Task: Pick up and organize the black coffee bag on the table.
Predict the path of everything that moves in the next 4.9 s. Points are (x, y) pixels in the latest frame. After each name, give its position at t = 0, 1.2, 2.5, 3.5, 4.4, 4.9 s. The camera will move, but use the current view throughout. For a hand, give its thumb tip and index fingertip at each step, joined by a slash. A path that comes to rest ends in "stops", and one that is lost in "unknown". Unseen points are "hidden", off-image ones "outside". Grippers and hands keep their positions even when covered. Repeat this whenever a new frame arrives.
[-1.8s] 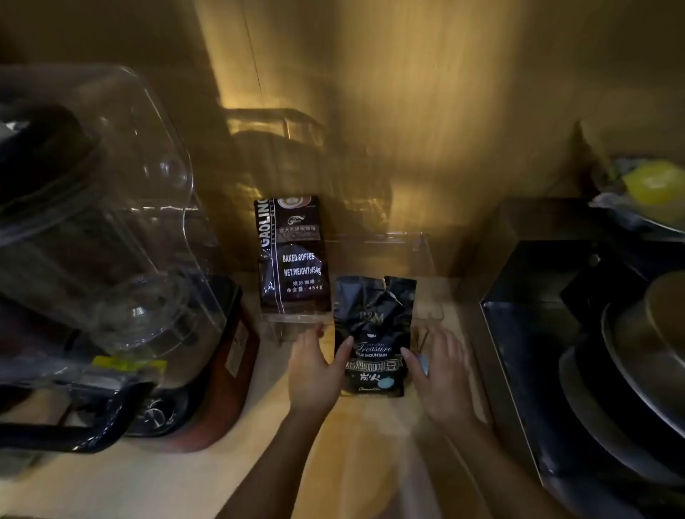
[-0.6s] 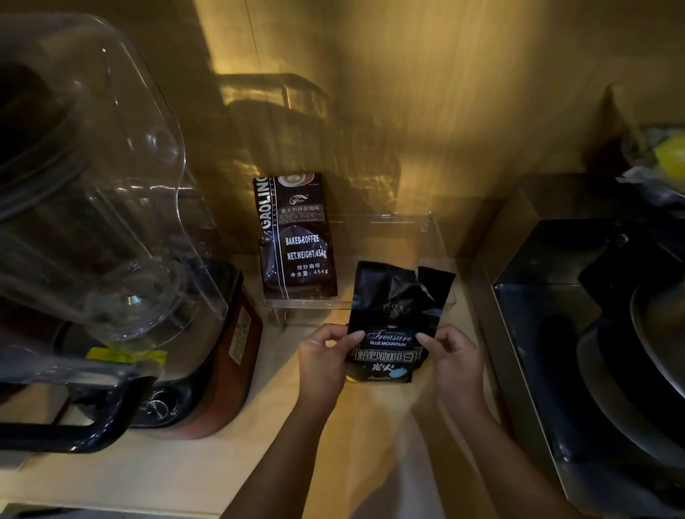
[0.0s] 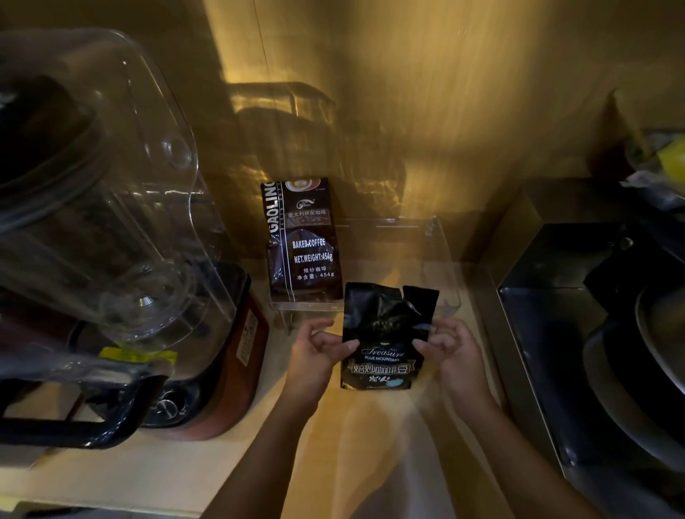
black Treasure coffee bag: (385, 336) (381, 410) (370, 390) (378, 383) (378, 378) (372, 383)
left hand: (354, 344)/(339, 323) (369, 469)/(381, 433) (342, 403)/(352, 410) (352, 398)/(358, 394) (359, 372)/(366, 384) (355, 382)/(354, 395)
right hand: (414, 344)/(425, 322) (403, 445)/(383, 430) (395, 390)/(385, 406) (412, 378)/(420, 385) (391, 370)/(399, 383) (387, 374)/(405, 400)

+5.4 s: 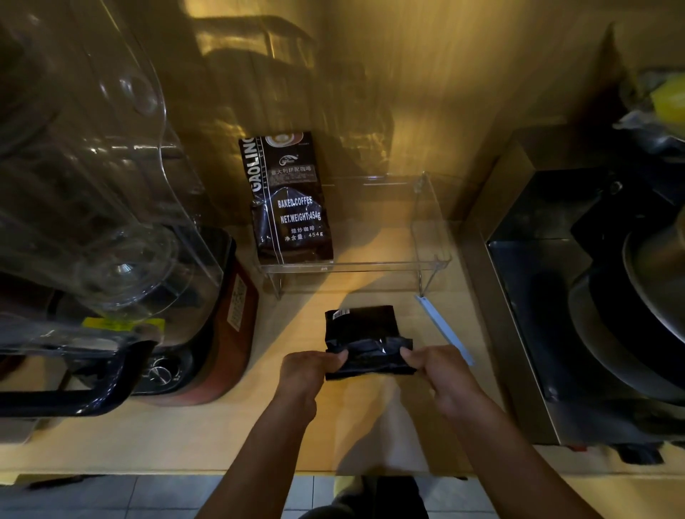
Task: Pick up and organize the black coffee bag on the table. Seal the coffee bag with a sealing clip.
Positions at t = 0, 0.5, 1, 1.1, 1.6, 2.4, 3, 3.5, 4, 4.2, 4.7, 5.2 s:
black Treasure coffee bag: (366, 341) (380, 325) (379, 323) (379, 321) (382, 319) (385, 323) (388, 321) (384, 322) (386, 316) (382, 313) (386, 319) (391, 321)
light blue sealing clip: (445, 330) (445, 330) (448, 316) (444, 316) (466, 307) (449, 304) (447, 304) (446, 315) (470, 296) (475, 287) (451, 294) (436, 298)
left hand: (348, 355)/(340, 361) (391, 324)/(390, 327) (381, 305)/(386, 305) (378, 303)/(387, 303) (370, 290)/(397, 293) (395, 281)/(401, 296) (390, 276)/(391, 301) (390, 273)/(389, 293) (388, 295)/(395, 288) (372, 291)/(385, 283) (379, 292)/(384, 293) (365, 300)/(382, 293)
right hand: (398, 352)/(408, 365) (392, 323)/(399, 344) (442, 341)/(451, 335) (445, 341)/(451, 338) (454, 329)/(448, 305) (437, 309)/(434, 297) (437, 318)/(431, 304) (427, 335)/(436, 334) (455, 313)/(464, 309) (458, 306)/(467, 304) (440, 305)/(441, 294) (400, 307)/(402, 290)

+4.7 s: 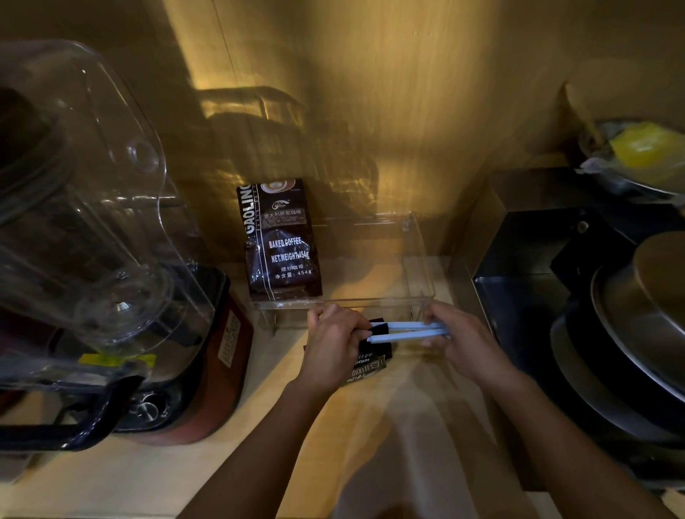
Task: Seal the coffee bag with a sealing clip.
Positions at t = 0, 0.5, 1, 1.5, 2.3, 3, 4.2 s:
black Treasure coffee bag: (370, 354) (376, 356) (373, 358) (376, 355) (366, 357) (355, 357) (334, 366)
light blue sealing clip: (408, 331) (387, 335) (392, 337) (370, 337) (356, 341) (354, 340) (334, 346)
left hand: (364, 327)/(368, 329) (350, 336)/(366, 328) (350, 330)/(366, 328) (354, 336)/(370, 337) (352, 324)/(355, 330) (332, 343)/(325, 322) (328, 353)/(320, 344)
right hand: (424, 341)/(423, 329) (385, 343)/(386, 326) (401, 343)/(403, 334) (375, 337)/(378, 333) (370, 337)/(372, 330) (377, 339)/(379, 332) (343, 345)/(336, 335)

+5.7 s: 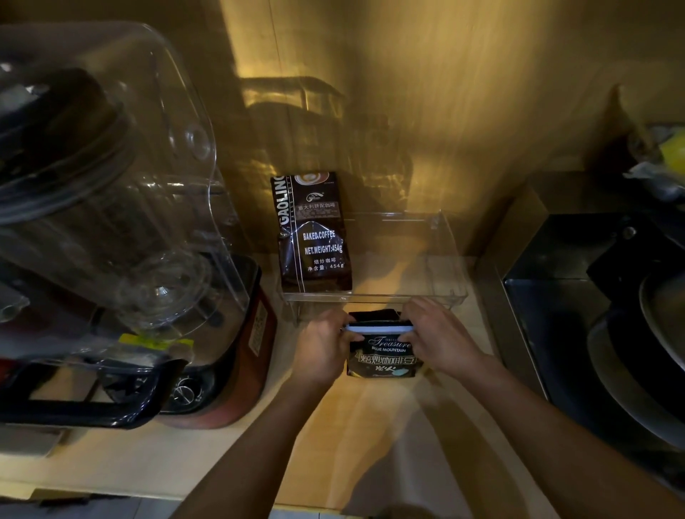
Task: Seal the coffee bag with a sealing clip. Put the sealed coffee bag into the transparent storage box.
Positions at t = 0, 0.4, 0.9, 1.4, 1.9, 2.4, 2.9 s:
black Treasure coffee bag: (381, 348) (384, 347) (383, 339) (415, 252) (408, 239) (410, 217) (406, 186)
light blue sealing clip: (378, 329) (383, 323) (383, 309) (415, 198) (407, 198) (408, 182) (404, 152)
left hand: (354, 328)/(352, 321) (361, 334)/(334, 315) (354, 339)/(353, 344) (373, 240)/(371, 246) (394, 250)/(375, 237) (403, 219)/(376, 216) (398, 187)/(371, 186)
right hand: (401, 329)/(400, 318) (403, 335)/(416, 296) (417, 337)/(420, 339) (459, 237)/(464, 245) (427, 256)/(446, 244) (415, 251)/(439, 225) (412, 216)/(434, 195)

